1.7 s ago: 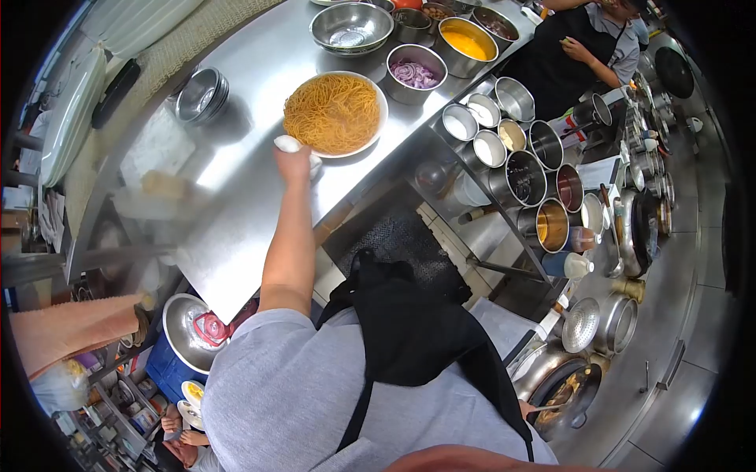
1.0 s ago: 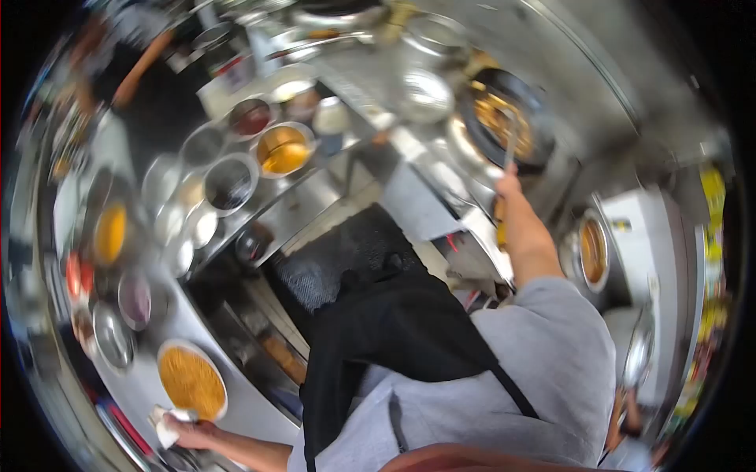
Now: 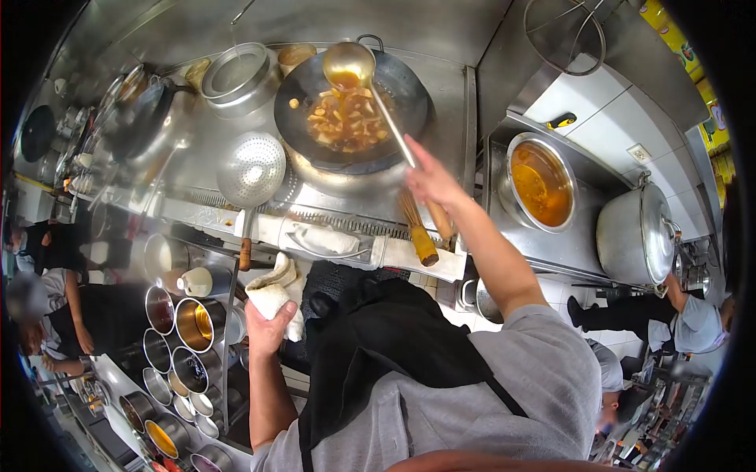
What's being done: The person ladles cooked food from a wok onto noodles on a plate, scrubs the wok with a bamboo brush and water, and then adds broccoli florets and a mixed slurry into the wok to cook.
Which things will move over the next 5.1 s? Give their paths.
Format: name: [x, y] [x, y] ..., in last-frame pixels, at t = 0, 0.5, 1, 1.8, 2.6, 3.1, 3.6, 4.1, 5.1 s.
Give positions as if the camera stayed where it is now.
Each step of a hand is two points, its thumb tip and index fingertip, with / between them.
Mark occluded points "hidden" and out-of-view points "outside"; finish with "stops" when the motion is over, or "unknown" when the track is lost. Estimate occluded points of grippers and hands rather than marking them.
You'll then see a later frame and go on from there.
metal ladle with wooden handle: [387, 120] [355, 79] [331, 93] [365, 118] [376, 125] [361, 143] [400, 145] [379, 154] [341, 159]
white folded cloth: [275, 291] [243, 267] [213, 246] [247, 228] [268, 240] [297, 234] [278, 232] [263, 218] [292, 174]
left hand: [293, 302]/[282, 287] [254, 281]/[249, 266] [218, 255]/[217, 244] [251, 239]/[250, 229] [279, 251]/[274, 236] [307, 241]/[303, 231] [289, 239]/[287, 226] [264, 209]/[271, 210] [283, 160]/[301, 167]
right hand: [407, 174]/[408, 141] [378, 141]/[384, 101] [347, 147]/[360, 113] [374, 173]/[379, 141] [392, 171]/[396, 140] [420, 191]/[393, 161] [398, 202]/[411, 170] [381, 205]/[388, 172] [374, 239]/[378, 197]

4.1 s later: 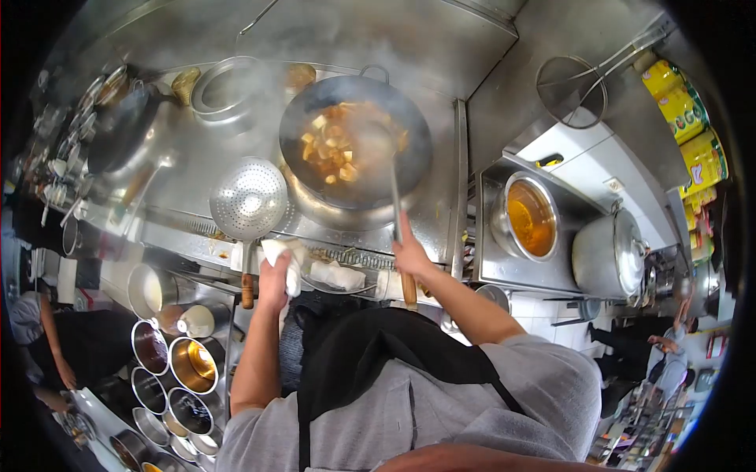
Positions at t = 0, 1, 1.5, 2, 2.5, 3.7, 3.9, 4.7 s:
black wok: [354, 142] [352, 140] [356, 140] [358, 140] [351, 154] [466, 470] [456, 469] outside
metal ladle with wooden handle: [395, 195] [368, 202] [395, 159] [392, 170] [415, 219] outside outside outside
white folded cloth: [283, 260] [305, 210] [328, 202] [339, 211] [298, 219] [446, 453] [443, 443] [428, 452]
left hand: [286, 251]/[291, 250] [296, 196]/[313, 203] [327, 185]/[335, 196] [348, 191]/[349, 197] [308, 209]/[309, 208] [447, 458]/[445, 456] [443, 449]/[444, 447] [423, 456]/[428, 456]
right hand: [395, 245]/[402, 212] [412, 285]/[410, 244] [403, 217]/[406, 182] [411, 229]/[410, 195] [405, 277]/[424, 245] outside outside outside

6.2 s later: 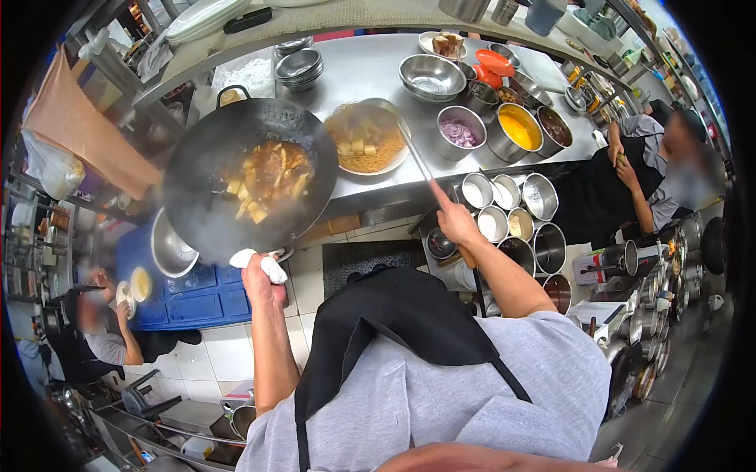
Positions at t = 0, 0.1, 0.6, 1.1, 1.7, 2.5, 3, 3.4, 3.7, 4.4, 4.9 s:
black wok: [249, 181] [250, 178] [258, 174] [261, 166] [276, 159] [266, 157] [285, 123] [292, 115] [287, 110] [298, 114] [294, 109]
metal ladle with wooden handle: [417, 158] [419, 145] [435, 153] [373, 139] [359, 189] [423, 138] [386, 117] [394, 128] [438, 100] [414, 119] [343, 92]
white folded cloth: [262, 264] [261, 263] [268, 260] [272, 249] [280, 236] [270, 236] [272, 208] [276, 188] [281, 181] [276, 196] [291, 187]
left hand: [261, 254]/[262, 255] [260, 252]/[261, 253] [266, 247]/[268, 250] [271, 237]/[272, 236] [279, 220]/[281, 218] [269, 223]/[271, 224] [283, 198]/[278, 202] [276, 172]/[281, 172] [277, 167]/[283, 175] [276, 180]/[279, 182] [292, 171]/[293, 171]
right hand: [442, 215]/[437, 178] [447, 208]/[444, 171] [446, 195]/[447, 163] [411, 190]/[399, 152] [390, 204]/[364, 189] [449, 181]/[441, 149] [421, 162]/[406, 126] [466, 157]/[436, 139] [503, 112]/[472, 104] [481, 141]/[454, 125] [410, 128]/[379, 103]

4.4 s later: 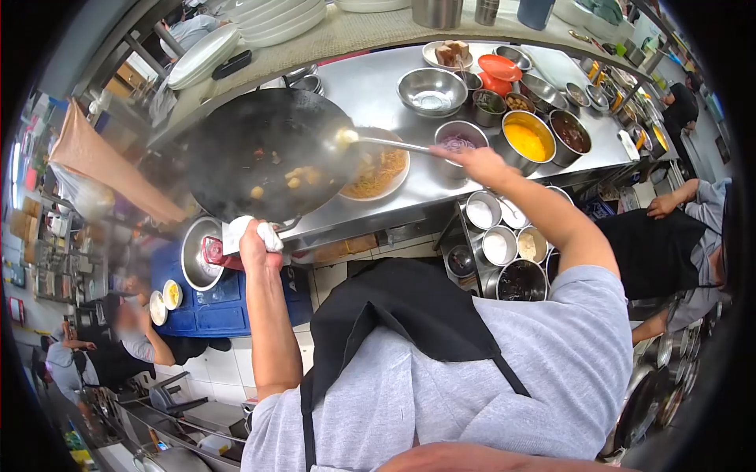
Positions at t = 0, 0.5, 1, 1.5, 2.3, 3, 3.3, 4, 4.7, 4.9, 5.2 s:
black wok: [272, 157] [271, 151] [258, 162] [261, 164] [247, 174] [256, 175] [249, 169] [254, 172] [253, 180] [257, 208] [234, 296]
metal ladle with wooden handle: [393, 145] [317, 128] [401, 136] [330, 175] [360, 179] [338, 160] [408, 135] [420, 144] [425, 147] [367, 168] [251, 280]
white folded cloth: [257, 232] [274, 223] [263, 225] [262, 239] [248, 247] [242, 259] [255, 235] [254, 242] [254, 248] [254, 290] [260, 386]
left hand: [257, 219]/[259, 221] [274, 209]/[276, 208] [262, 214]/[262, 218] [262, 226]/[260, 226] [249, 232]/[250, 233] [245, 245]/[245, 250] [259, 224]/[255, 223] [259, 233]/[254, 235] [257, 235]/[253, 234] [250, 274]/[248, 276] [247, 374]/[249, 377]
right hand: [469, 161]/[435, 147] [390, 155]/[354, 134] [479, 145]/[443, 135] [413, 183]/[374, 171] [440, 194]/[402, 182] [410, 183]/[377, 168] [487, 148]/[449, 136] [501, 155]/[463, 145] [505, 163]/[466, 149] [444, 210]/[426, 183] [324, 280]/[299, 271]

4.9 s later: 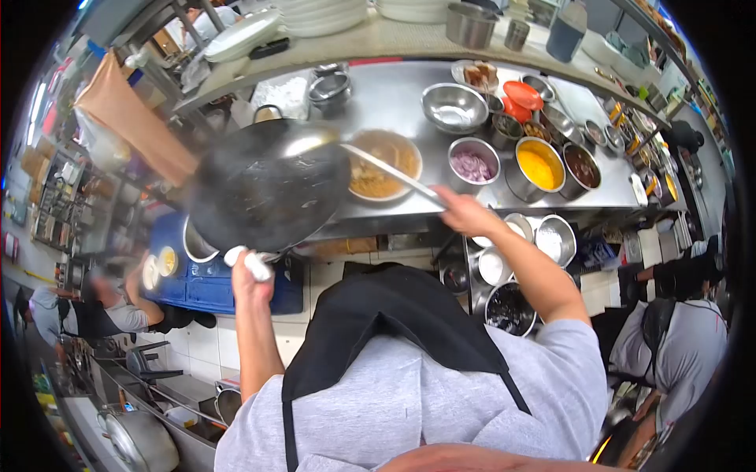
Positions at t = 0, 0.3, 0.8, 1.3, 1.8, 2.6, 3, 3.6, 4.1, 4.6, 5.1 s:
black wok: [269, 186] [230, 268] outside outside outside stops
metal ladle with wooden handle: [380, 165] [251, 250] [255, 458] outside outside outside outside outside outside outside outside
white folded cloth: [252, 263] [238, 357] outside outside outside [422, 428] [439, 384] [432, 416] [425, 443] outside outside
left hand: [250, 247]/[249, 248] [228, 342]/[230, 345] outside outside outside [392, 370]/[396, 360] [425, 396]/[432, 385] [425, 378]/[430, 376] [412, 443]/[424, 450] outside [421, 467]/outside
right hand: [447, 217]/[433, 188] [320, 263]/[299, 250] [290, 399]/[271, 411] outside outside outside outside outside outside outside outside

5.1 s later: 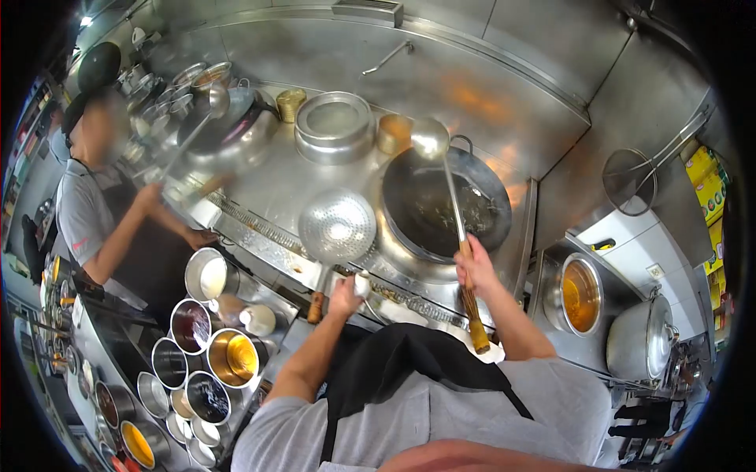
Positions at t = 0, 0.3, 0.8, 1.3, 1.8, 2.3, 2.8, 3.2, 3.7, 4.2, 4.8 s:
metal ladle with wooden handle: [454, 203] [365, 125] [337, 123] [483, 189] [504, 263] [490, 253] [478, 239] [453, 238] [411, 182] [440, 151] [440, 152]
perforated metal skimmer: [337, 227] [330, 223] [334, 223] [335, 205] [471, 187] [382, 145] [351, 225] [412, 213] stops
bamboo wok brush: [475, 327] [475, 327] [475, 327] [475, 327] [475, 327] [475, 327] [475, 327] [475, 327] [488, 315] [451, 209] [467, 203]
left hand: [361, 298]/[354, 275] [323, 320]/[313, 300] [321, 297]/[325, 299] [328, 294]/[324, 286] [449, 250]/[447, 247] [363, 247]/[352, 229] [338, 296]/[333, 293] [456, 271]/[472, 250] [360, 126]/[359, 133] [451, 86]/[441, 90] [454, 79]/[442, 78]
right hand: [456, 257]/[464, 234] [368, 155]/[376, 139] [351, 123]/[352, 128] [495, 214]/[496, 214] [520, 308]/[509, 284] [482, 309]/[492, 278] [473, 298]/[483, 266] [491, 293]/[471, 275] [486, 325]/[484, 320] [461, 230]/[464, 219] [481, 207]/[479, 206]

